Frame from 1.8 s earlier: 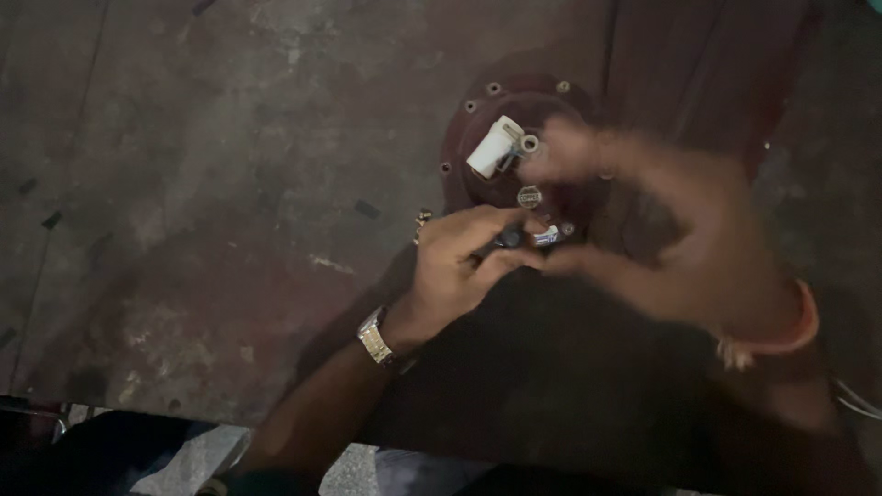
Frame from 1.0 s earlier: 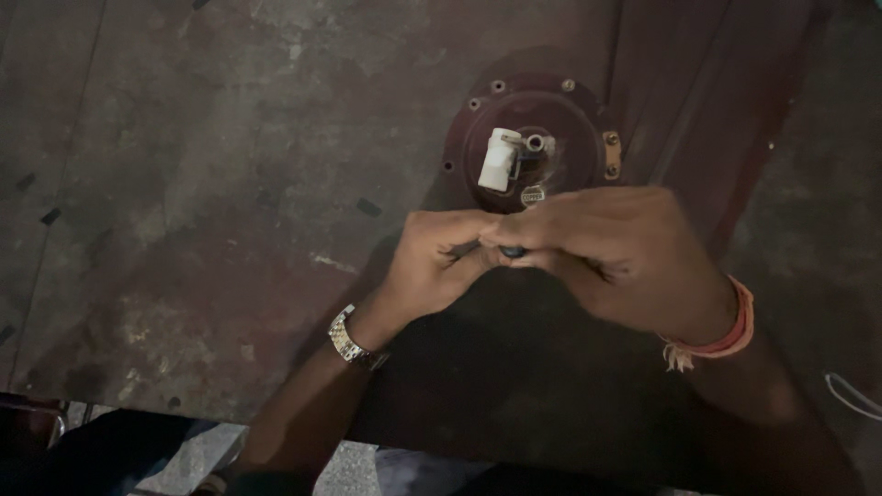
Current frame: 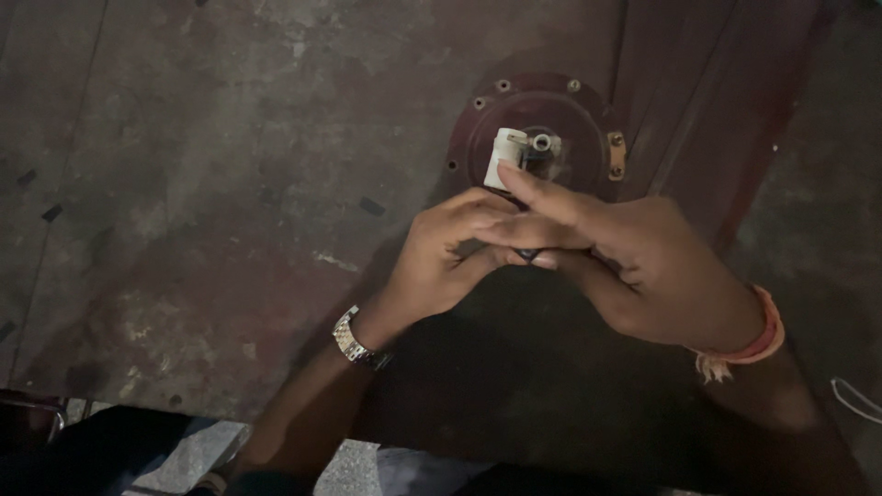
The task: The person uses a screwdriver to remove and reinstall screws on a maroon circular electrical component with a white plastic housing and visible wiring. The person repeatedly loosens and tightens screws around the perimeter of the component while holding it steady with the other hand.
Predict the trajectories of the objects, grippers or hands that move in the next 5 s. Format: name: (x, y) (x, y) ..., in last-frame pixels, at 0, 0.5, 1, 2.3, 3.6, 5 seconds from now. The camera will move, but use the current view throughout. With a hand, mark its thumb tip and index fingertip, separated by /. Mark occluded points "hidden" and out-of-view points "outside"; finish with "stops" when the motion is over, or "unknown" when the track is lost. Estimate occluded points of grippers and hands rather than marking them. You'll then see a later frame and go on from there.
black-handled screwdriver: (526, 252) (521, 252) (529, 249) (531, 245) (521, 256) (510, 211)
left hand: (519, 255)/(522, 227) (514, 259)/(506, 231) (515, 255)/(523, 224) (516, 265)/(523, 217) (523, 264)/(524, 215) (508, 235)/(508, 210)
right hand: (542, 263)/(509, 175) (521, 269)/(502, 198) (543, 261)/(515, 167) (551, 248)/(527, 184) (509, 279)/(494, 213) (567, 199)/(567, 130)

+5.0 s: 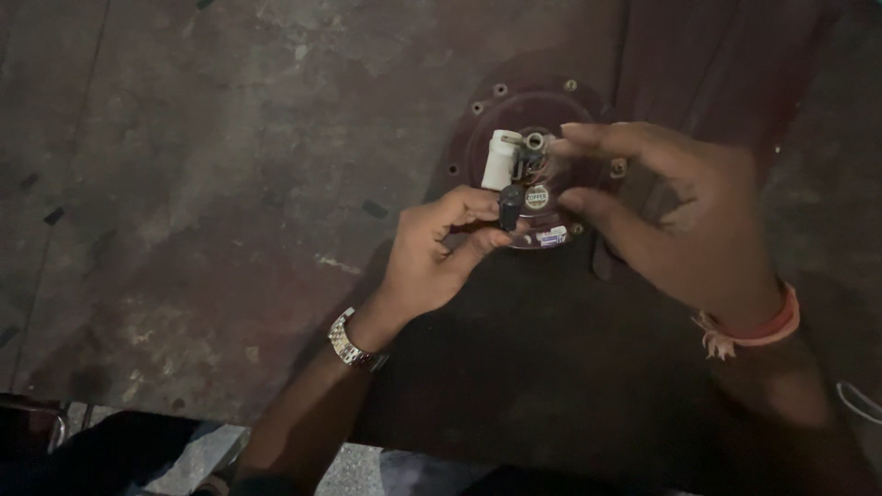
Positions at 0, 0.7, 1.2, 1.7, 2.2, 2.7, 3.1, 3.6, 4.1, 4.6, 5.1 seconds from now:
black-handled screwdriver: (509, 211) (514, 233) (514, 233) (515, 243) (519, 250) (526, 247) (529, 245) (516, 248) (594, 188) (607, 215) (609, 215)
left hand: (507, 235)/(507, 209) (505, 236)/(512, 213) (507, 241)/(508, 218) (515, 255)/(505, 218) (514, 261)/(514, 228) (520, 258)/(525, 226) (518, 258)/(519, 217) (507, 252)/(504, 223) (501, 260)/(495, 232) (510, 259)/(506, 250) (476, 301)/(481, 285)
right hand: (565, 198)/(565, 129) (522, 263)/(511, 217) (523, 240)/(514, 220) (529, 256)/(519, 222) (527, 296)/(524, 233) (527, 257)/(487, 210) (526, 268)/(504, 215) (521, 269)/(511, 174) (590, 178)/(580, 131) (595, 162)/(602, 97) (599, 162)/(601, 92)

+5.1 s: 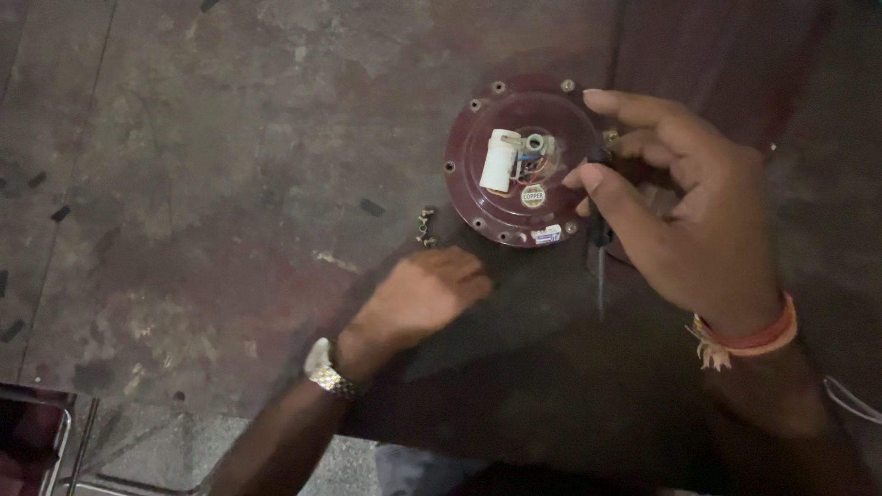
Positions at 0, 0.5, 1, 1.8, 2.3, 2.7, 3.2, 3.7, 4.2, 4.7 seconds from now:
maroon circular fan motor with white capacitor: (529, 163) (529, 163) (521, 173) (517, 167) (526, 165) (529, 165) (518, 171) (513, 172) stops
black-handled screwdriver: (601, 218) (577, 207) (422, 201) (426, 208) (414, 207) (396, 205) (438, 204) (445, 203) (458, 215) (451, 215)
left hand: (472, 302)/(477, 286) (506, 269)/(501, 226) (441, 217)/(446, 201) (444, 223)/(446, 206) (434, 223)/(435, 205) (426, 215)/(421, 189) (451, 206)/(465, 171) (461, 212)/(463, 195) (464, 223)/(475, 209) (462, 220)/(471, 207)
right hand: (592, 165)/(594, 96) (567, 161)/(575, 132) (527, 207)/(516, 109) (515, 172)/(499, 95) (514, 168)/(574, 54) (517, 164)/(541, 94) (495, 175)/(522, 96) (497, 176)/(523, 96) (495, 176)/(523, 96) (504, 191)/(542, 78)

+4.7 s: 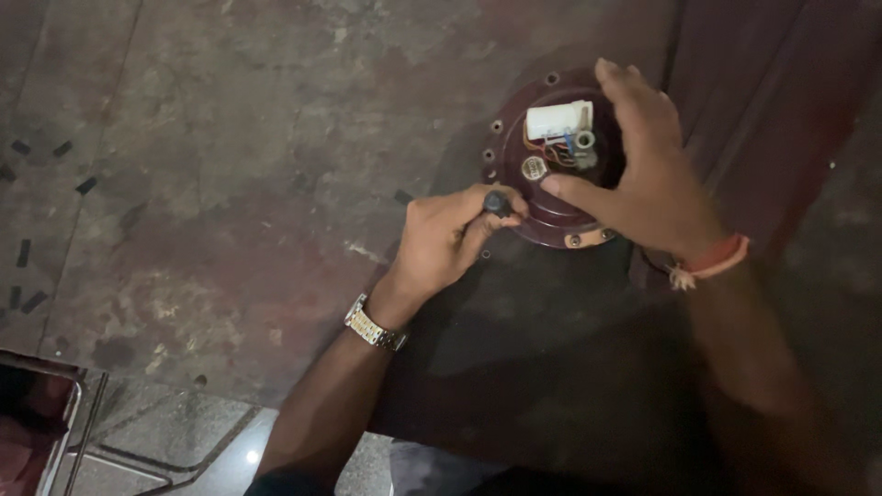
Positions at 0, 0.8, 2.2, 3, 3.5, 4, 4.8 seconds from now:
black-handled screwdriver: (496, 205) (502, 207) (511, 209) (517, 214) (509, 215) (494, 202) (479, 180)
left hand: (506, 212)/(517, 198) (506, 226)/(510, 178) (510, 216)/(523, 203) (514, 228)/(517, 205) (509, 218)/(518, 211) (509, 211)/(517, 203) (507, 196)/(505, 169)
right hand: (553, 184)/(604, 69) (494, 216)/(490, 186) (531, 154)/(548, 115) (504, 236)/(506, 198) (533, 218)/(533, 113) (534, 151)/(547, 149) (531, 155)/(547, 144)

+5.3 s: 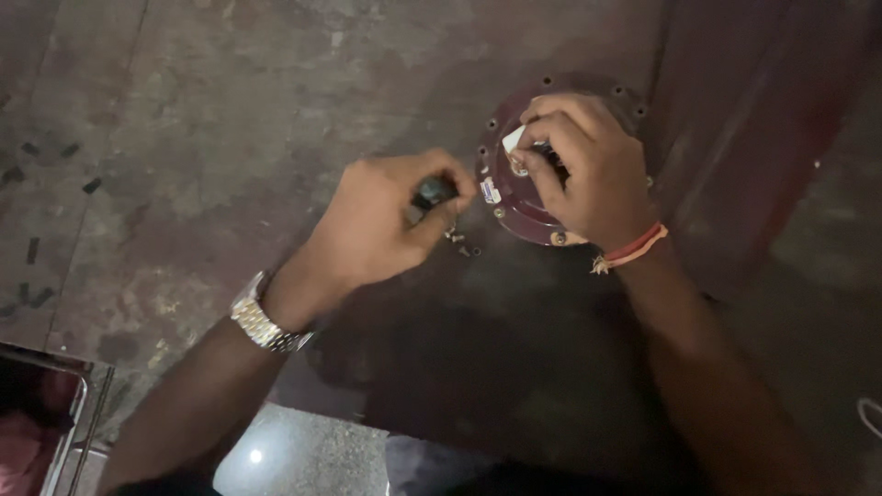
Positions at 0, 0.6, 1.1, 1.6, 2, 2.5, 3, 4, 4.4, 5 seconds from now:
maroon circular fan motor with white capacitor: (562, 160) (560, 160) (561, 160) (564, 158) (564, 159) (561, 159) (562, 159) (560, 161) (535, 168) (554, 160)
black-handled screwdriver: (436, 192) (447, 188) (446, 203) (490, 209) hidden hidden hidden hidden hidden hidden
left hand: (453, 206)/(461, 189) (474, 210)/(469, 186) (472, 217)/(468, 196) (453, 223)/(456, 211) (473, 249)/(448, 252) (465, 230)/(458, 224) (441, 241)/(429, 243) (482, 205)/(486, 151) (489, 175)/(476, 140) (522, 155)/(494, 94)
right hand: (512, 152)/(529, 140) (510, 149)/(526, 141) (510, 149)/(526, 141) (510, 148)/(531, 139) (519, 149)/(534, 139) (515, 146)/(529, 139) (515, 148)/(528, 141) (517, 153)/(519, 134) (531, 170)/(531, 127) (492, 201)/(496, 117)

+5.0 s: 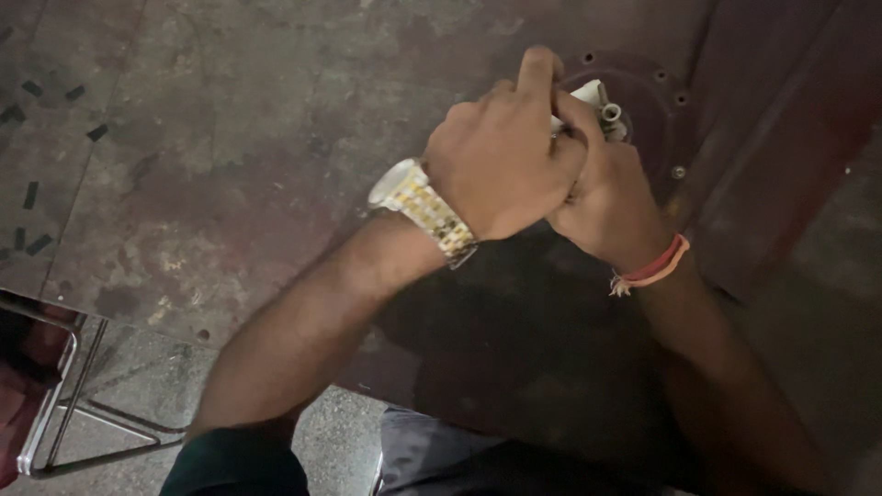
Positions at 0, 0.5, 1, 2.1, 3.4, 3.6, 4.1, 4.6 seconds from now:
maroon circular fan motor with white capacitor: (604, 139) (596, 144) (584, 124) (585, 111) (585, 111) (598, 116) (612, 124) (600, 155)
black-handled screwdriver: hidden (507, 170) (524, 172) (663, 103) (519, 160) (532, 167) (512, 146) (515, 152)
left hand: (576, 129)/(552, 62) (523, 184)/(543, 145) (543, 191)/(548, 157) (543, 204)/(548, 198) (532, 171)/(532, 147) (546, 180)/(543, 156) (527, 157)/(519, 129) (537, 164)/(528, 132)
right hand: (530, 178)/(548, 88) (517, 189)/(524, 93) (541, 197)/(533, 119) (623, 149)/(644, 37) (599, 159)/outside (575, 187)/(591, 36) (568, 131)/(606, 77) (559, 162)/(594, 85)

